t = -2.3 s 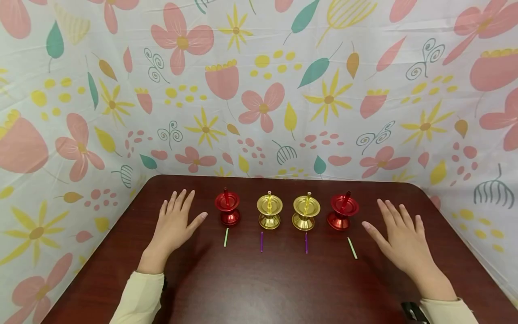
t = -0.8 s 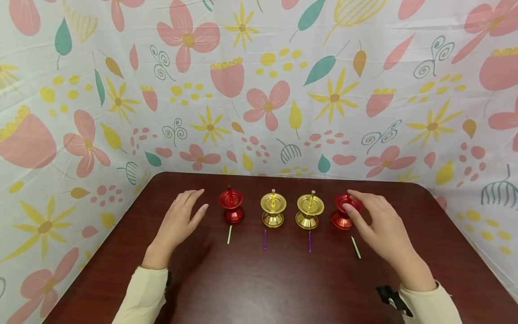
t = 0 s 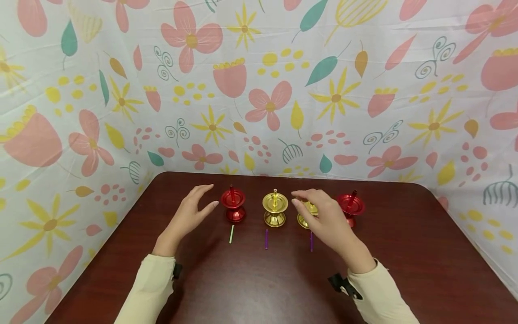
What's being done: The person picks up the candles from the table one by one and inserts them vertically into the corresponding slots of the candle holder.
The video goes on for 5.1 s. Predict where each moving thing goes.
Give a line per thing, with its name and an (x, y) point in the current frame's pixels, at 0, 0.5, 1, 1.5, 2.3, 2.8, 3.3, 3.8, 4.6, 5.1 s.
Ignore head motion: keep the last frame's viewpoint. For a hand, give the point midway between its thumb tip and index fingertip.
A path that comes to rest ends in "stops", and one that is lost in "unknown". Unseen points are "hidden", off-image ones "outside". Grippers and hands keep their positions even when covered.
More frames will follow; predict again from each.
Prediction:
light green candle: (231, 234) (231, 234) (231, 234) (231, 234) (231, 234) (230, 237) (230, 234) (231, 230) (237, 217) (238, 192)
left hand: (224, 195) (236, 195) (240, 197) stops
right hand: (301, 200) (274, 206) (268, 211) (258, 212) (237, 228) (237, 229) (240, 228) (241, 233) (245, 218) (245, 186)

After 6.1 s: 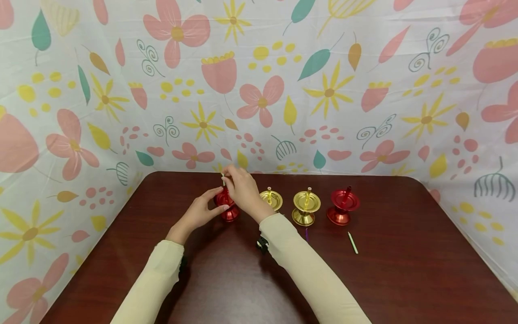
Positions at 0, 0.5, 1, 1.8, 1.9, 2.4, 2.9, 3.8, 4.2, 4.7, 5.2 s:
right hand: (231, 176) (231, 177) (230, 174) (231, 180) (232, 181) (243, 178) (275, 172) (286, 191) (281, 211) (271, 230) (270, 236)

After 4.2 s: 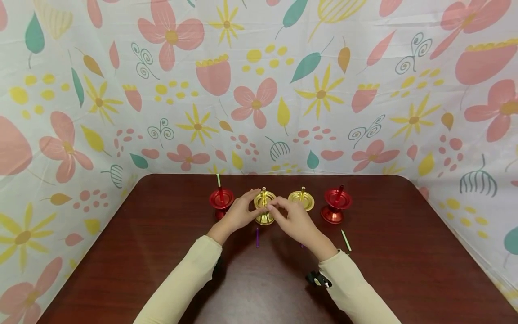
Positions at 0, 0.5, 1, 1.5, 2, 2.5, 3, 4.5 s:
purple candle: (257, 238) (257, 238) (259, 241) (262, 238) (264, 235) (267, 233) (271, 212) (265, 181)
right hand: (275, 210) (266, 230) (265, 236) (273, 237) (272, 236) (278, 234) (276, 208) (273, 177)

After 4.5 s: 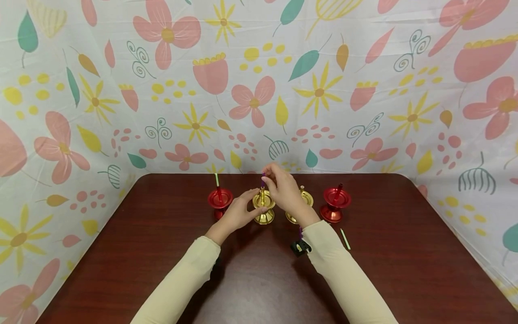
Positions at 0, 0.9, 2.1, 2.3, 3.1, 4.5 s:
right hand: (271, 176) (269, 179) (281, 185) (289, 187) (320, 191) (315, 223)

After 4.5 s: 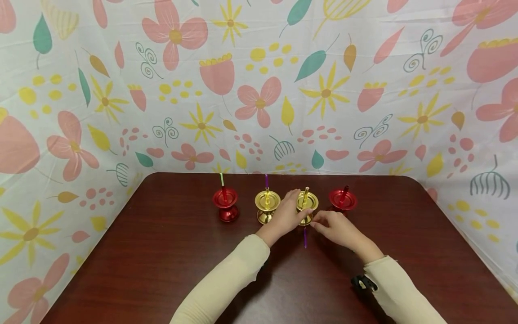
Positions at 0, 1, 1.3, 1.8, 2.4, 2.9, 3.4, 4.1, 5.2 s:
purple candle: (305, 238) (307, 234) (309, 232) (314, 230) (320, 203) (316, 181) (309, 181) stops
right hand: (320, 225) (318, 235) (318, 232) (321, 232) (325, 198) (323, 179) (319, 177) (316, 181) (316, 186)

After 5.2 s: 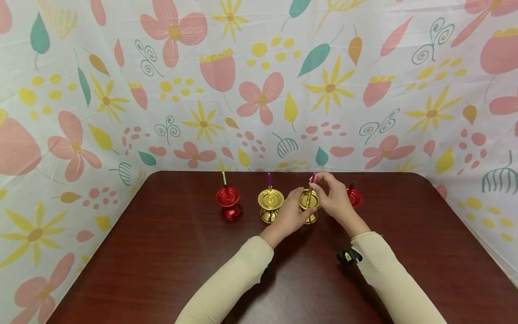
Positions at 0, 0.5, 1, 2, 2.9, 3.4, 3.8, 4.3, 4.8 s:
light green candle: (357, 243) (357, 243) (357, 243) (357, 243) (356, 242) (354, 236) (354, 236) (363, 237) (380, 191)
left hand: (317, 197) (318, 197) (319, 200) (340, 204) (360, 196) (354, 195) stops
right hand: (320, 184) (321, 184) (332, 179) (362, 205) (365, 239) (369, 238) (368, 239) (375, 237) (386, 192)

